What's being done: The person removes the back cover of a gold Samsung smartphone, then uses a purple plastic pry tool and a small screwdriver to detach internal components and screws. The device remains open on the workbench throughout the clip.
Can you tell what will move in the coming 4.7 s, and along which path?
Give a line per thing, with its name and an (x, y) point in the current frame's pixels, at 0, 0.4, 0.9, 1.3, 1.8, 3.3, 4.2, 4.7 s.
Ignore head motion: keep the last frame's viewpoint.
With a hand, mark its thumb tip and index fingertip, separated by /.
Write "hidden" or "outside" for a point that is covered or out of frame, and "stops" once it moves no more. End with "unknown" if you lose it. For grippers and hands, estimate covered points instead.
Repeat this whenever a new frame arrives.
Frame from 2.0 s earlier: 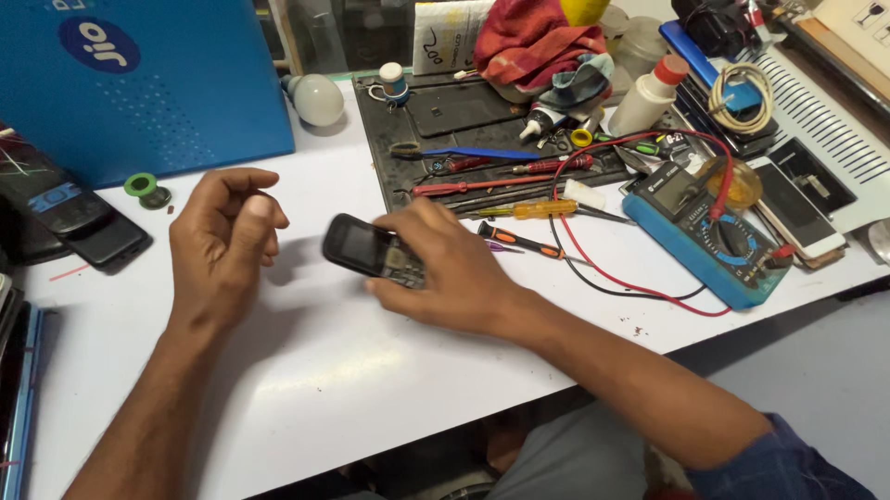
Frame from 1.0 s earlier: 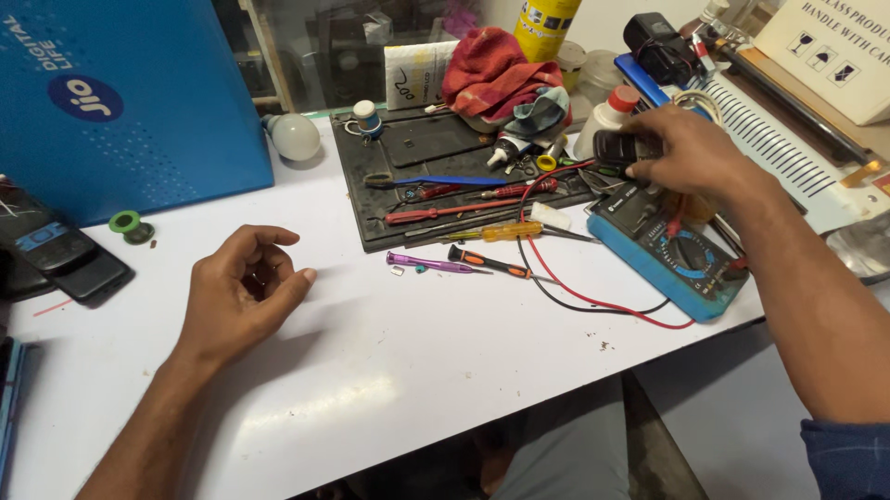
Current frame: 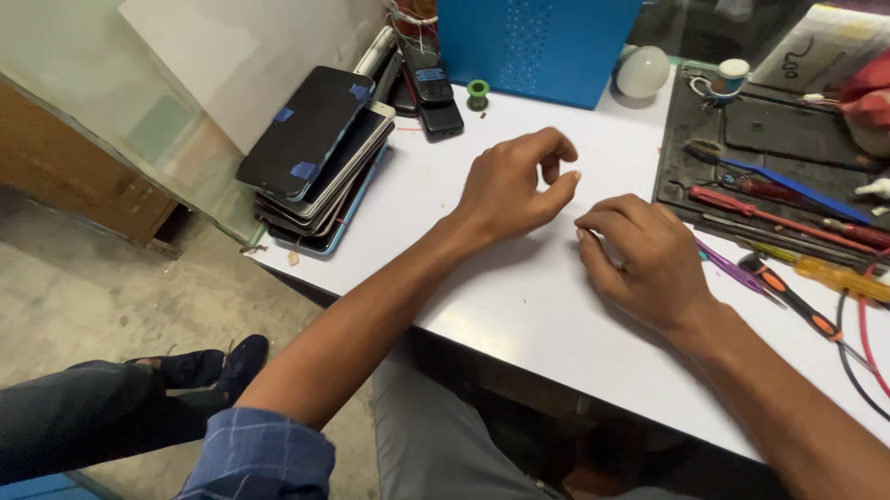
gold Samsung smartphone: (341, 156) (341, 156) (341, 156) (341, 156) (341, 156) (406, 140) (610, 214) (566, 181)
gold phone back cover: hidden hidden hidden hidden hidden (408, 141) (610, 215) (573, 186)
left hand: (591, 167)/(581, 149) (553, 197)/(549, 185) (542, 204)/(539, 195) (543, 202)/(540, 185) (525, 189)/(523, 163) (410, 121)/(387, 135) (625, 176)/(660, 227) (568, 131)/(595, 173)
right hand: (585, 240)/(584, 228) (582, 230)/(591, 233) (592, 236)/(604, 245) (601, 236)/(611, 247) (605, 234)/(615, 247) (616, 220)/(620, 240) (655, 201)/(648, 217) (595, 253)/(601, 227)

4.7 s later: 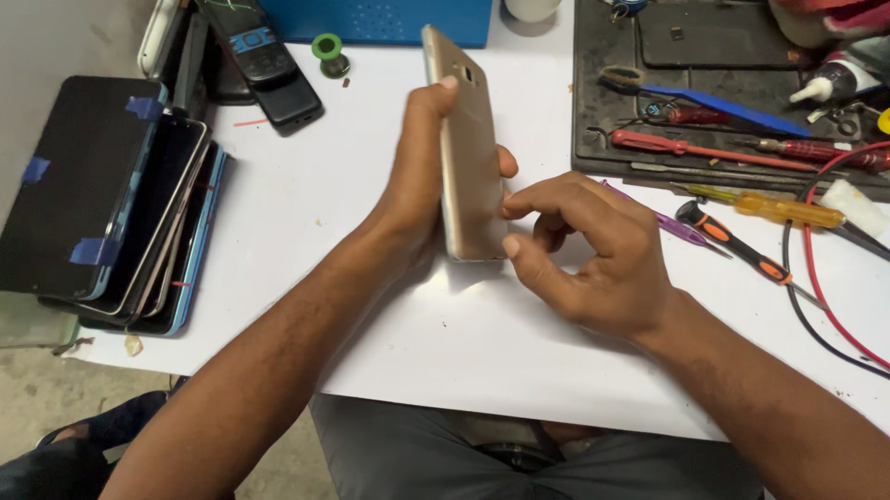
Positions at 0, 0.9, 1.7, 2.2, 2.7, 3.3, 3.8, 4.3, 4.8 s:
gold Samsung smartphone: (462, 150) (488, 136) (509, 165) (528, 234) (523, 240) (523, 236) (522, 230) (500, 202) (473, 164)
gold phone back cover: (471, 153) (493, 140) (512, 165) (533, 238) (536, 246) (538, 240) (536, 237) (547, 230) (587, 235)
left hand: (445, 87)/(498, 127) (510, 120)/(467, 76) (539, 165)/(502, 101) (565, 232)/(534, 179) (564, 245)/(514, 170) (563, 242)/(507, 167) (565, 235)/(510, 152) (526, 181)/(503, 138) (475, 131)/(494, 142)
right hand: (511, 240)/(512, 207) (518, 245)/(517, 215) (549, 213)/(543, 185) (605, 161)/(585, 114) (607, 179)/(578, 124) (607, 179)/(583, 125) (592, 200)/(573, 124) (609, 189)/(585, 128) (634, 141)/(623, 113)

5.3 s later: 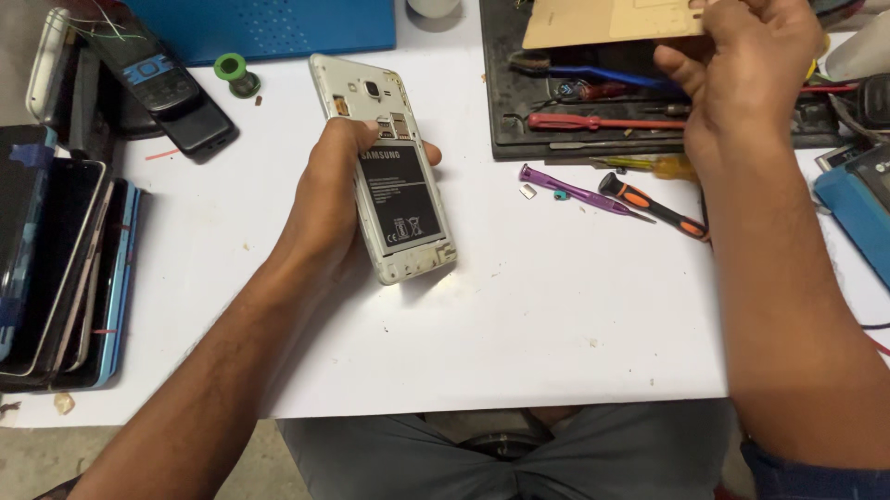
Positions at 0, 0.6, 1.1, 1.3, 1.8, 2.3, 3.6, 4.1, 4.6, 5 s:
gold Samsung smartphone: (385, 169) (434, 171) (456, 227) (468, 245) (477, 264) (488, 243) (478, 242) stops
gold phone back cover: (615, 14) (590, 52) stops
left hand: (373, 135)/(409, 130) (371, 119)/(414, 146) (407, 211)/(415, 161) (419, 249)/(412, 198) (398, 206)/(418, 141) (443, 313)/(455, 197) (385, 205)/(427, 182) (366, 198)/(424, 178) (368, 200)/(425, 174) (396, 205)/(426, 180)
right hand: (708, 4)/outside (618, 49)/(603, 35) (565, 73)/(560, 78) (567, 81)/(562, 87) (536, 110)/(534, 115) (499, 141)/(500, 117) (512, 139)/(513, 127) (546, 111)/(540, 143) (564, 107)/(547, 149) (607, 92)/(570, 149)

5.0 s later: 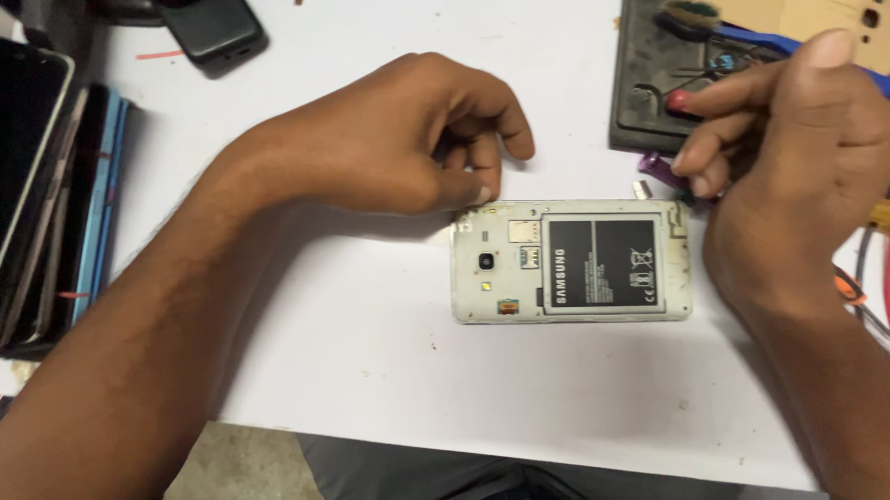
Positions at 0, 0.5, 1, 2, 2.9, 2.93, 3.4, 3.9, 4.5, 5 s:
left hand: (469, 188)/(512, 160) (482, 199)/(514, 166) (497, 209)/(516, 170) (498, 282)/(537, 200) (472, 273)/(535, 198) (474, 275)/(534, 198) (488, 278)/(533, 210) (496, 224)/(527, 197) (500, 198)/(544, 167) (512, 203)/(539, 171)
right hand: (829, 91)/(712, 152) (829, 68)/(693, 132) (808, 67)/(683, 134) (803, 76)/(703, 144) (786, 81)/(692, 145) (786, 80)/(692, 146) (784, 77)/(693, 147) (780, 69)/(685, 142) (818, 41)/(727, 119) (685, 171)/(697, 158)

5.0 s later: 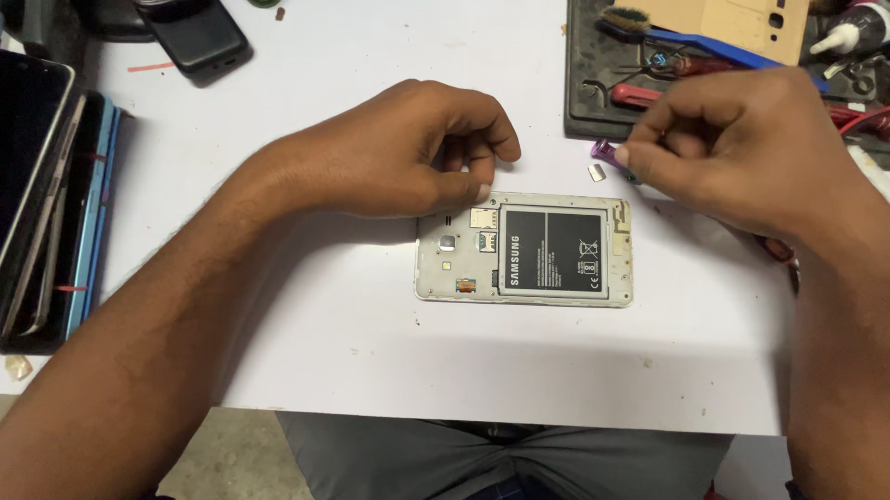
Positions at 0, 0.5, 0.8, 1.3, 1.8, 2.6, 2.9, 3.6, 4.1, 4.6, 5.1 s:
purple precision screwdriver: (629, 164) (664, 95) (790, 69) (685, 98) (666, 72) (648, 134) (652, 131) (641, 137) (644, 128) (630, 121) (538, 231)
left hand: (481, 191)/(504, 162) (480, 187)/(506, 161) (480, 192)/(503, 160) (468, 190)/(503, 156) (468, 187)/(508, 133) (466, 196)/(505, 142) (466, 199)/(504, 145) (465, 199)/(511, 150) (468, 187)/(506, 145) (470, 172)/(510, 149) (457, 175)/(490, 157)
right hand: (633, 159)/(643, 147) (674, 116)/(689, 111) (842, 52)/(784, 63) (741, 67)/(676, 98) (664, 79)/(652, 87) (682, 51)/(664, 138) (681, 57)/(668, 127) (668, 82)/(635, 123) (678, 55)/(665, 120) (682, 88)/(646, 128) (514, 256)/(507, 253)

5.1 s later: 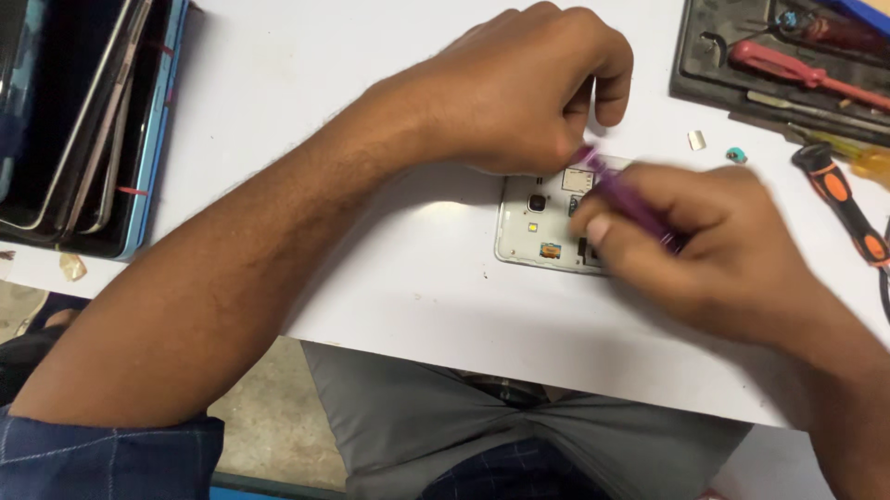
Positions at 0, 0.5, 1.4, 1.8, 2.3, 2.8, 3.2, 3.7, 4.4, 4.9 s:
purple precision screwdriver: (636, 207) (607, 237) (604, 217) (599, 232) (604, 197) (791, 104) (783, 91) (759, 98) (721, 93) (692, 93)
left hand: (550, 134)/(589, 118) (555, 142)/(588, 113) (552, 155)/(587, 116) (558, 156)/(588, 115) (555, 153)/(584, 116) (538, 148)/(585, 109) (539, 148)/(583, 109) (543, 149)/(584, 110) (589, 154)/(619, 136) (593, 169)/(615, 149)
right hand: (602, 230)/(590, 226) (589, 257)/(567, 245) (587, 243)/(564, 238) (586, 258)/(567, 249) (597, 234)/(572, 244) (865, 86)/(760, 113) (743, 128)/(744, 101) (696, 130)/(706, 103) (651, 140)/(712, 93) (658, 121)/(659, 97)

